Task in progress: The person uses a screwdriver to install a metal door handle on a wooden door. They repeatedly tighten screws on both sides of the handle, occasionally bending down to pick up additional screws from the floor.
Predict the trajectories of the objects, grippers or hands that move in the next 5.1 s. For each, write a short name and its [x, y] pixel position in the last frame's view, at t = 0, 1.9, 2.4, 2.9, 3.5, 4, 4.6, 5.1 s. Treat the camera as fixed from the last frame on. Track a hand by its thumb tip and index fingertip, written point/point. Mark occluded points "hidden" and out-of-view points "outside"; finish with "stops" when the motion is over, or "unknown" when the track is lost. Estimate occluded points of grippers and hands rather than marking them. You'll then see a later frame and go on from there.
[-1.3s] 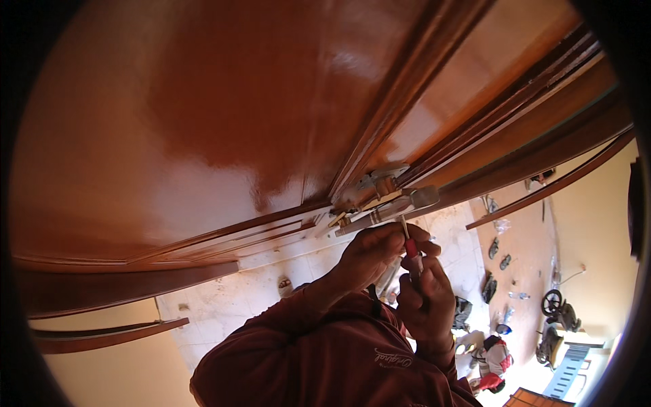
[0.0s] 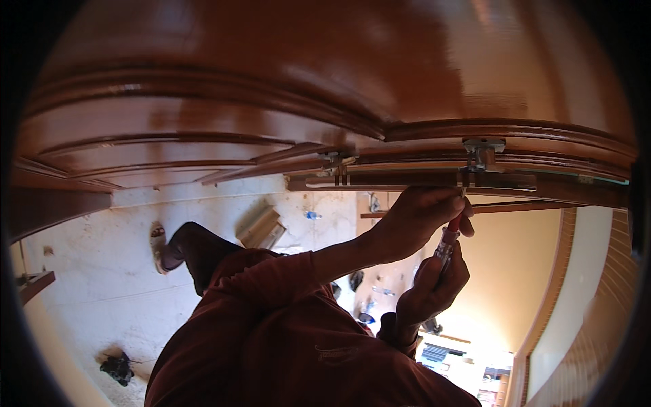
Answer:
screwdriver with red and clear handle: [454, 225] [455, 222] [438, 210] [429, 224] [432, 216] [430, 219] [428, 203] [432, 216]
wooden panel door with metal handle: [325, 117] [325, 117] [342, 79] [415, 89] [452, 112] stops
left hand: [463, 202]/[469, 216] [461, 205]/[459, 218] [441, 183]/[446, 198] [438, 192]/[449, 215] [442, 189]/[448, 211] [437, 185]/[439, 213] [437, 183]/[445, 208] [439, 186]/[438, 202]
right hand: [439, 259]/[453, 243] [442, 250]/[451, 233] [422, 245]/[447, 224] [398, 276]/[420, 230] [402, 263]/[424, 226] [411, 269]/[427, 228] [398, 272]/[426, 226] [425, 231]/[416, 227]

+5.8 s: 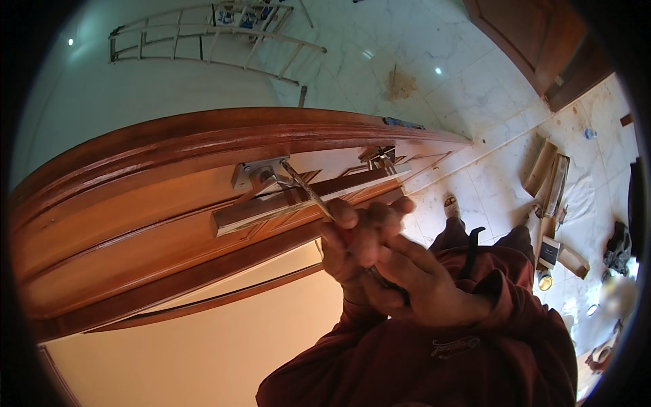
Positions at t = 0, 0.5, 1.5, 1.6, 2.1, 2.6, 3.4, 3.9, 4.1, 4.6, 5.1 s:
screwdriver with red and clear handle: [348, 236] [346, 231] [344, 226] [344, 225] [339, 217] [341, 226] [347, 231] [485, 228] [529, 230] [533, 205] [531, 202]
left hand: [314, 230]/[341, 217] [312, 224]/[343, 212] [311, 214]/[343, 206] [309, 213]/[341, 206] [305, 204]/[338, 197] [303, 210]/[335, 197] [314, 212]/[352, 197] [435, 245]/[430, 245] [435, 250]/[436, 251] [457, 260]/[454, 247] [463, 260]/[459, 252]
right hand: [384, 261]/[362, 262] [366, 273]/[376, 238] [376, 269]/[367, 247] [385, 253]/[368, 253] [368, 275]/[379, 233] [385, 246]/[362, 244] [371, 286]/[365, 259] [498, 264]/[481, 242] [522, 246]/[525, 244] [529, 205]/[528, 209] [531, 171]/[532, 171]

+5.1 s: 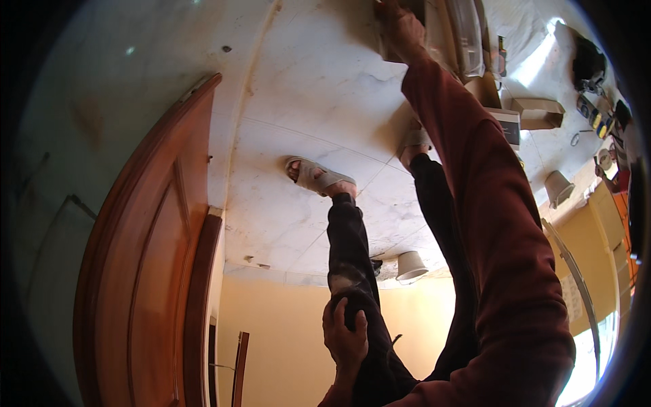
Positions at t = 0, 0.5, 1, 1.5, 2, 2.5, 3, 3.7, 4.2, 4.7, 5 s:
screwdriver with red and clear handle: [434, 89] [422, 85] outside outside hidden hidden hidden hidden hidden hidden hidden
left hand: [362, 313]/[345, 301] [370, 302]/[364, 289] outside outside unknown
right hand: [383, 13]/[385, 12] [418, 113]/[412, 107] outside outside unknown

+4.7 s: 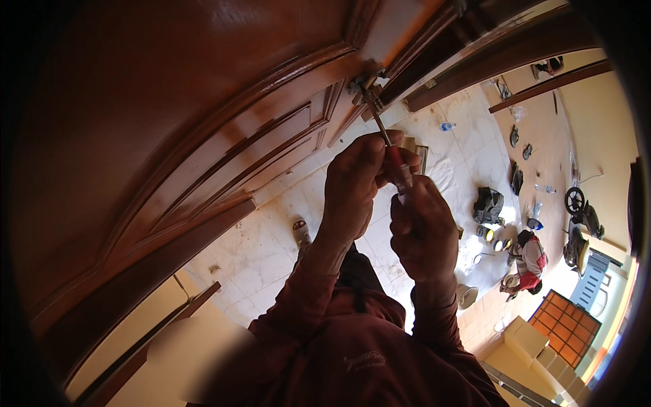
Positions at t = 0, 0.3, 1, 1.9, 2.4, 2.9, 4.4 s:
screwdriver with red and clear handle: [395, 158] [395, 164] [407, 167] [409, 141] [407, 145] stops
left hand: [373, 140]/[397, 138] [380, 131]/[390, 127] [387, 120]/[399, 122] [393, 123]/[404, 122] [390, 125]/[402, 122] [383, 125]/[389, 120] [385, 122]/[393, 120]
right hand: [400, 203]/[400, 181] [407, 198]/[421, 173] [395, 198]/[406, 172] [421, 190]/[416, 175] [438, 179]/[428, 166] [442, 169]/[411, 175] [433, 171]/[400, 178]

